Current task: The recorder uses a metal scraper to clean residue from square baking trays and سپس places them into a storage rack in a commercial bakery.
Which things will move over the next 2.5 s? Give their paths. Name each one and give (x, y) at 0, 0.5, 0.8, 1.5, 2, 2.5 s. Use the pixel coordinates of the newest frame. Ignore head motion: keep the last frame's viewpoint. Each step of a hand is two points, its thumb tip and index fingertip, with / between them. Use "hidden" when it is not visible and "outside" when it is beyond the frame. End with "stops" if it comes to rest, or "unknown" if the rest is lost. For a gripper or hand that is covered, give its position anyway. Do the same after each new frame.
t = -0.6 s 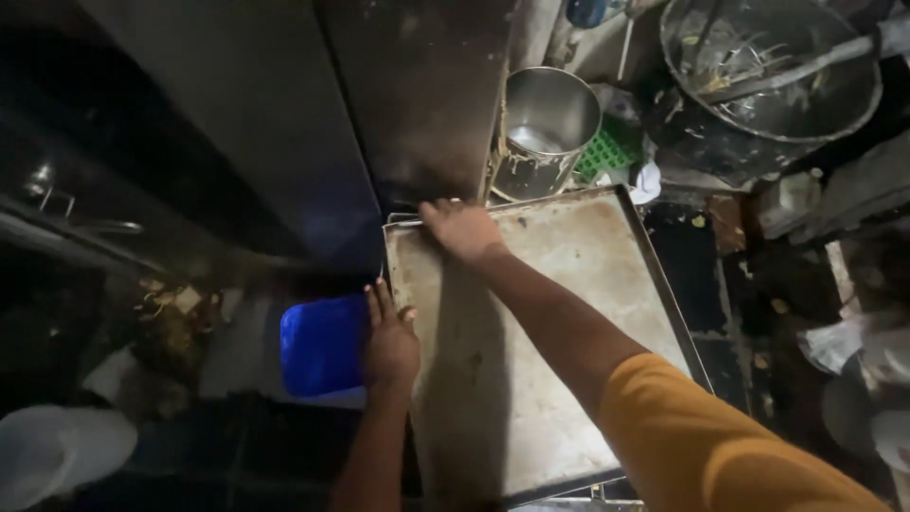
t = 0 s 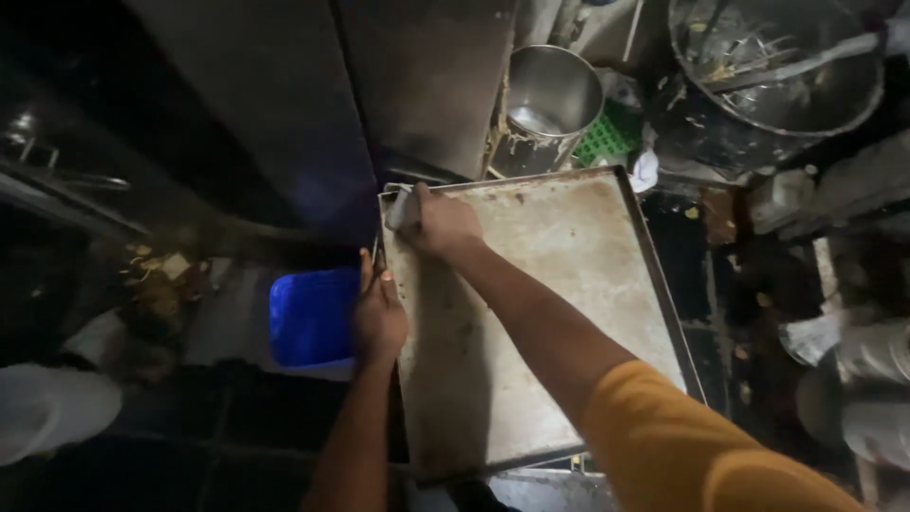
square metal baking tray: (526, 316) (531, 317) (527, 303) (522, 313) (523, 292) (520, 310)
metal scraper: (405, 210) (416, 277) (423, 378) (501, 368) (473, 351) (479, 356)
left hand: (387, 275)/(379, 256) (388, 274)/(383, 260) (388, 275)/(385, 267) (379, 276)/(380, 272) (380, 270)/(379, 290) (391, 315)/(355, 306)
right hand: (414, 244)/(425, 201) (426, 311)/(426, 281) (433, 389)/(420, 350) (502, 384)/(517, 346) (474, 368)/(472, 353) (474, 378)/(469, 357)

